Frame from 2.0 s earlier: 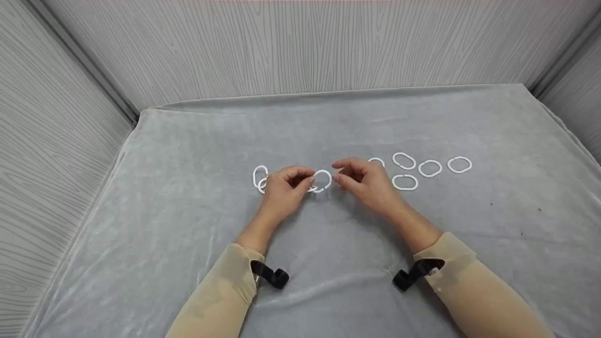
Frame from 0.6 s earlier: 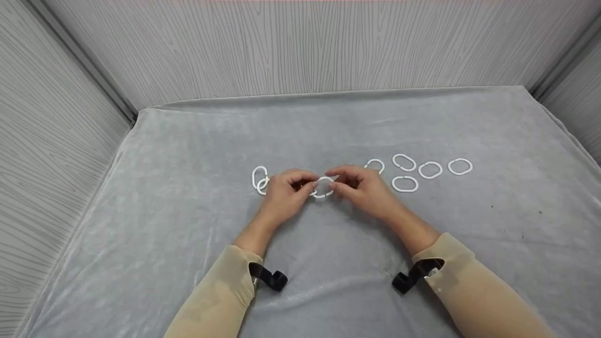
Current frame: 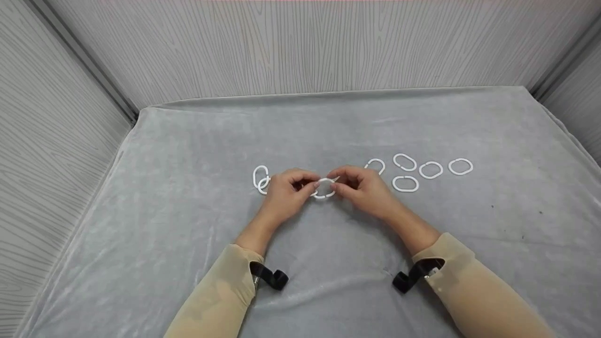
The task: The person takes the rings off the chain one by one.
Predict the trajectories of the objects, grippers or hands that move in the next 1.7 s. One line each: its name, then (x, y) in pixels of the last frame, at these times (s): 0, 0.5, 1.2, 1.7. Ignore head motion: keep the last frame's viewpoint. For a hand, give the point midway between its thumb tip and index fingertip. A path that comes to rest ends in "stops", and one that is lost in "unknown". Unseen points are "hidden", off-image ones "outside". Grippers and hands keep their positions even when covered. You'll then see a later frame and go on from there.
white plastic oval ring: (324, 188) (325, 187) (329, 178) (331, 175)
right hand: (326, 179) (327, 178) (332, 170) (335, 166)

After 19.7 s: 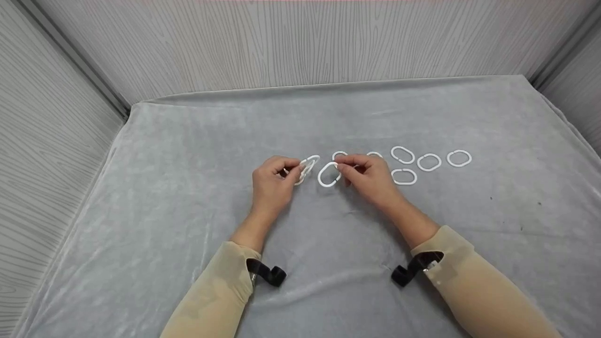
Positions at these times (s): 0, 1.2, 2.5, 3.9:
chain of white plastic rings: (306, 169) (307, 169) (318, 173) (319, 173)
white plastic oval ring: (330, 175) (328, 188) stops

